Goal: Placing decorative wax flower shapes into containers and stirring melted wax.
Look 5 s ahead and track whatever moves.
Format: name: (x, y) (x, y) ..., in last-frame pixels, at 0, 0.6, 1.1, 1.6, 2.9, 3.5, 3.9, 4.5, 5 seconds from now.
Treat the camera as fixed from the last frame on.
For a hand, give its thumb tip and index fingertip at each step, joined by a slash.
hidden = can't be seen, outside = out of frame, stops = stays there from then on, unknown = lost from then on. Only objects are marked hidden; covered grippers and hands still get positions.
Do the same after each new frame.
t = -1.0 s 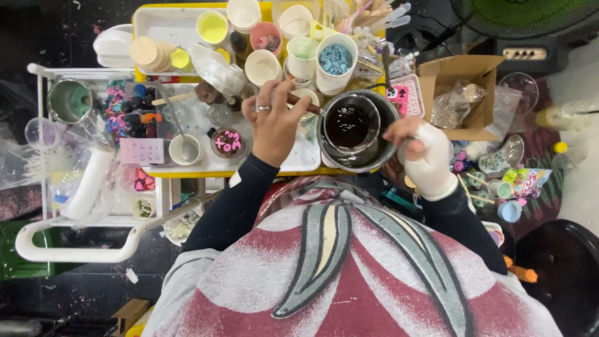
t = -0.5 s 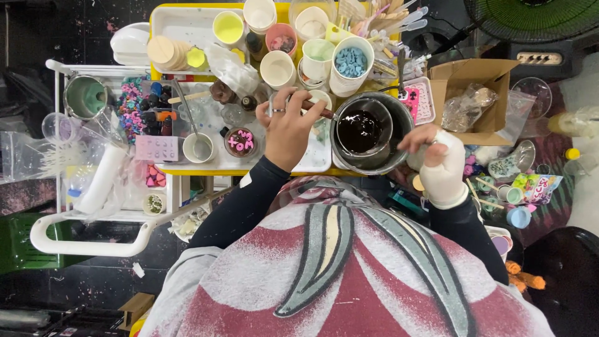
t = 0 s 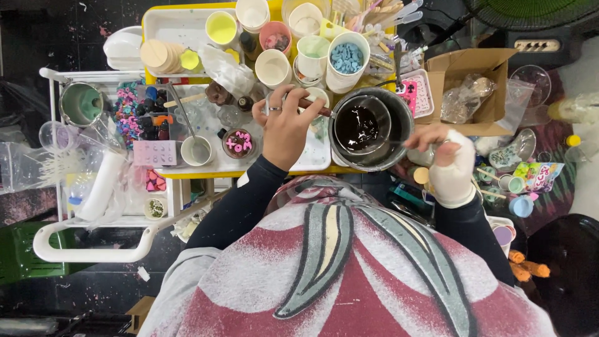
brown candle in a glass jar with pink wax decorations: (238, 142) (238, 142) (238, 142) (238, 142) (238, 142) (238, 142) (238, 142) (257, 140) (262, 142)
thin metal stirring rod: (391, 141) (404, 154) (401, 153) (410, 125) (396, 128) (393, 131) (395, 128) (413, 123) (417, 125)
small steel melting pot with a wooden handle: (361, 124) (363, 128) (364, 128) (364, 127) (362, 128) (364, 128) (384, 116) stops
left hand: (304, 115)/(320, 102) (305, 115)/(322, 110) (306, 115)/(322, 109) (305, 119)/(322, 111) (306, 121)/(319, 115) (305, 122)/(320, 112) (279, 155)/(238, 108) (268, 157)/(253, 115) (272, 160)/(262, 124)
right hand: (456, 147)/(424, 149) (481, 169)/(447, 165) (469, 176)/(445, 165) (467, 129)/(442, 132) (435, 109)/(423, 124) (434, 109)/(423, 125) (437, 123)/(433, 122) (455, 117)/(462, 100) (466, 125)/(482, 108)

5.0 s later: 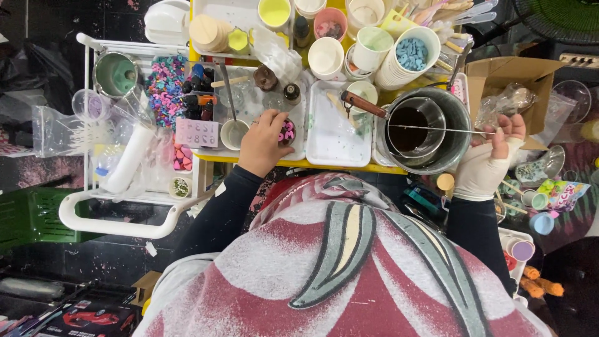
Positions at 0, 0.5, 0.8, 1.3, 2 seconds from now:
brown candle in a glass jar with pink wax decorations: (285, 132) (276, 134) (244, 90) outside outside
thin metal stirring rod: (444, 130) (446, 116) stops
left hand: (291, 151)/(286, 114) (283, 153)/(279, 117) (261, 121)/(253, 74) outside outside
right hand: (496, 135)/(514, 119) (539, 133)/(578, 119) (488, 133)/(524, 113) (426, 155)/(445, 138) (410, 147)/(423, 131)

